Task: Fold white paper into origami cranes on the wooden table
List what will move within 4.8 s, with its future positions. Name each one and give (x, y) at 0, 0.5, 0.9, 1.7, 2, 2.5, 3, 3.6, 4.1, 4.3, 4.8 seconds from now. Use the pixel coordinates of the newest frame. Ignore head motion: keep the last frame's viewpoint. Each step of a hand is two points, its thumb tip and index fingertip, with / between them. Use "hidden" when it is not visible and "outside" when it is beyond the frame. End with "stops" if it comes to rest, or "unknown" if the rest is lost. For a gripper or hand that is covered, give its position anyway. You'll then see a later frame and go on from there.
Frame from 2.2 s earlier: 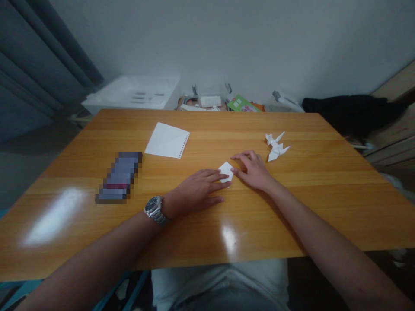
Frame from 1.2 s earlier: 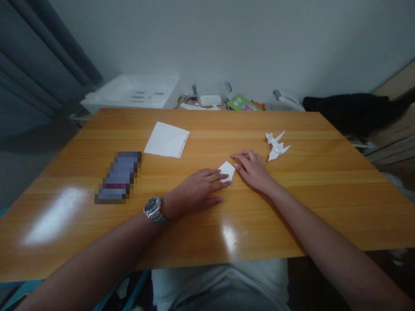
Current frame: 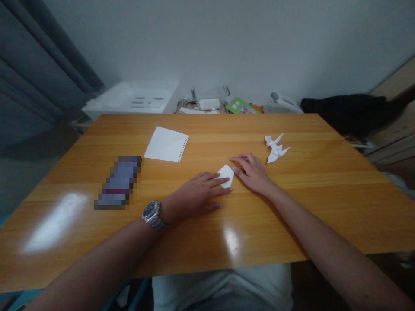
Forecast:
left hand: (222, 206)/(232, 192) (221, 211)/(232, 195) (221, 211)/(234, 192) (223, 213)/(233, 192) (223, 212)/(232, 192) (223, 209)/(234, 188) (220, 192)/(226, 179) (219, 187)/(220, 178) (220, 188)/(221, 180) (219, 182)/(219, 179) (218, 178)/(215, 178)
right hand: (234, 168)/(231, 160) (233, 170)/(232, 160) (232, 170)/(231, 160) (231, 174)/(231, 160) (230, 176)/(231, 160) (230, 175)/(230, 163) (229, 178)/(226, 171) (227, 182)/(222, 178) (225, 185)/(220, 183) (225, 184)/(220, 182) (225, 181)/(220, 177)

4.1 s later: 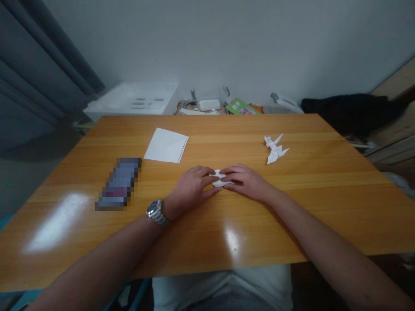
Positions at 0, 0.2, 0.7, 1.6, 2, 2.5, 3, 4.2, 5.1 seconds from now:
left hand: (220, 189)/(220, 180) (218, 183)/(219, 179) (218, 179)/(214, 179) (219, 185)/(223, 179) (222, 191)/(223, 182) (223, 197)/(227, 182) (223, 197)/(225, 182) (224, 199)/(227, 181) (225, 200)/(228, 181)
right hand: (225, 186)/(220, 183) (225, 184)/(219, 183) (224, 181)/(220, 178) (228, 178)/(221, 178) (230, 179)/(222, 176) (233, 179)/(225, 174) (234, 177)/(226, 168) (233, 176)/(224, 167) (233, 186)/(224, 172)

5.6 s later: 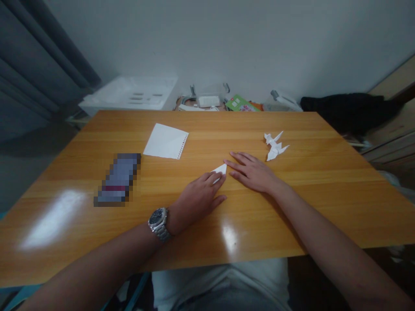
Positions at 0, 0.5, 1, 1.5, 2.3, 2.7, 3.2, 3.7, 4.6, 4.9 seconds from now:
partly folded white origami paper: (220, 172) (219, 171) (218, 171) (219, 172) (218, 175) (217, 176) (218, 176) (216, 178) (215, 183) (215, 183)
left hand: (224, 197)/(227, 178) (221, 194)/(225, 175) (220, 194)/(224, 175) (220, 194)/(224, 176) (215, 182)/(218, 176) (216, 183)/(218, 178) (214, 173)/(214, 172) (217, 173)/(217, 174) (219, 176)/(219, 179) (219, 176)/(218, 179)
right hand: (233, 174)/(225, 161) (231, 181)/(223, 166) (231, 192)/(221, 170) (232, 176)/(226, 159) (229, 177)/(223, 173) (228, 175)/(225, 177) (228, 173)/(226, 172) (226, 175)/(226, 174) stops

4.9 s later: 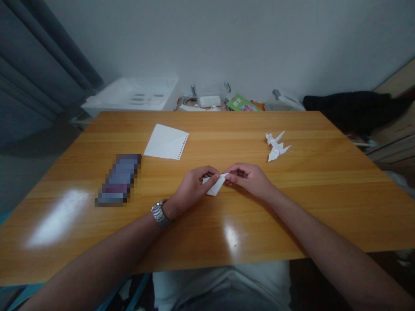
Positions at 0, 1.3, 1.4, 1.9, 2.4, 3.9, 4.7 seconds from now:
partly folded white origami paper: (215, 183) (214, 188) (214, 189) (213, 188) (216, 183) (216, 173) (220, 178)
left hand: (220, 177)/(219, 179) (221, 179)/(220, 181) (223, 179)/(220, 181) (221, 178)/(219, 180) (222, 176)/(218, 176) (216, 171)/(213, 163) (222, 177)/(219, 174)

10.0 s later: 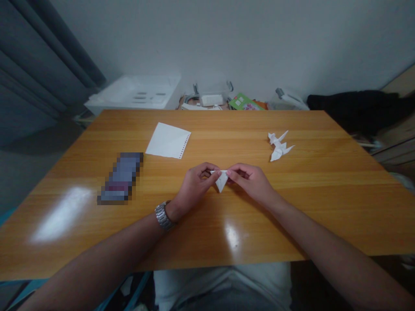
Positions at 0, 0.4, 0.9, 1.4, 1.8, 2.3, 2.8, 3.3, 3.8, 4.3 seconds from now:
left hand: (223, 172)/(220, 173) (220, 170)/(220, 172) (219, 168)/(221, 173) (223, 172)/(220, 176) (223, 175)/(220, 177) (222, 173)/(221, 177) (224, 176)/(223, 175) (221, 172)/(219, 171) (218, 176)/(219, 170) (220, 182)/(215, 172)
right hand: (227, 173)/(225, 176) (229, 172)/(227, 174) (230, 170)/(228, 173) (227, 174)/(225, 176) (226, 176)/(225, 179) (227, 174)/(226, 177) (227, 173)/(226, 176) (228, 173)/(227, 168) (229, 173)/(227, 172) (228, 175)/(228, 175)

